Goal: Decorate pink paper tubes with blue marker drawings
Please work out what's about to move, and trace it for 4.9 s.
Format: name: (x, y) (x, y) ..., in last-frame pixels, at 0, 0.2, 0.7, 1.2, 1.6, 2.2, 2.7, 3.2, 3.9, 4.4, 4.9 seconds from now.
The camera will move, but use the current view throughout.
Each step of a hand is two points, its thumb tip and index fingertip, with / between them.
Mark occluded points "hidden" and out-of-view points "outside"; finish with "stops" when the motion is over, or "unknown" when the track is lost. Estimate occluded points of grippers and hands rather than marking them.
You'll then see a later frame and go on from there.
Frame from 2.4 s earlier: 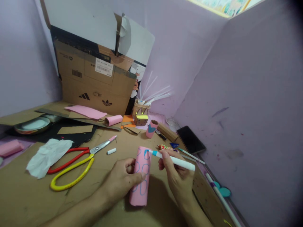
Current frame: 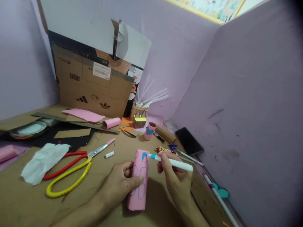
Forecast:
right hand: (162, 154)/(159, 168) (162, 154)/(158, 161) (160, 157)/(156, 167) (162, 155)/(159, 168) (162, 154)/(160, 167) (159, 158)/(154, 163) (163, 153)/(159, 164) (163, 154)/(158, 164) (162, 155)/(158, 164) (163, 153)/(159, 163) (159, 158)/(156, 166)

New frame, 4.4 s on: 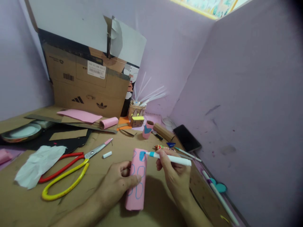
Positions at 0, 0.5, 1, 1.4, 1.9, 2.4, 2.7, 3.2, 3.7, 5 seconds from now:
right hand: (161, 151)/(157, 161) (157, 156)/(154, 164) (161, 151)/(157, 161) (160, 152)/(157, 163) (159, 154)/(155, 163) (162, 151)/(156, 159) stops

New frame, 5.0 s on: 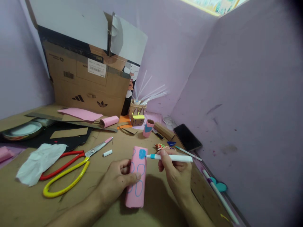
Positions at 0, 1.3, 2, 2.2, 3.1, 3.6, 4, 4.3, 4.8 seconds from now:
right hand: (162, 150)/(158, 158) (164, 152)/(159, 160) (163, 152)/(158, 159) (162, 152)/(157, 158) (157, 156)/(152, 162) (157, 156)/(155, 164) (163, 152)/(158, 160) (162, 153)/(157, 160) (158, 155)/(154, 162)

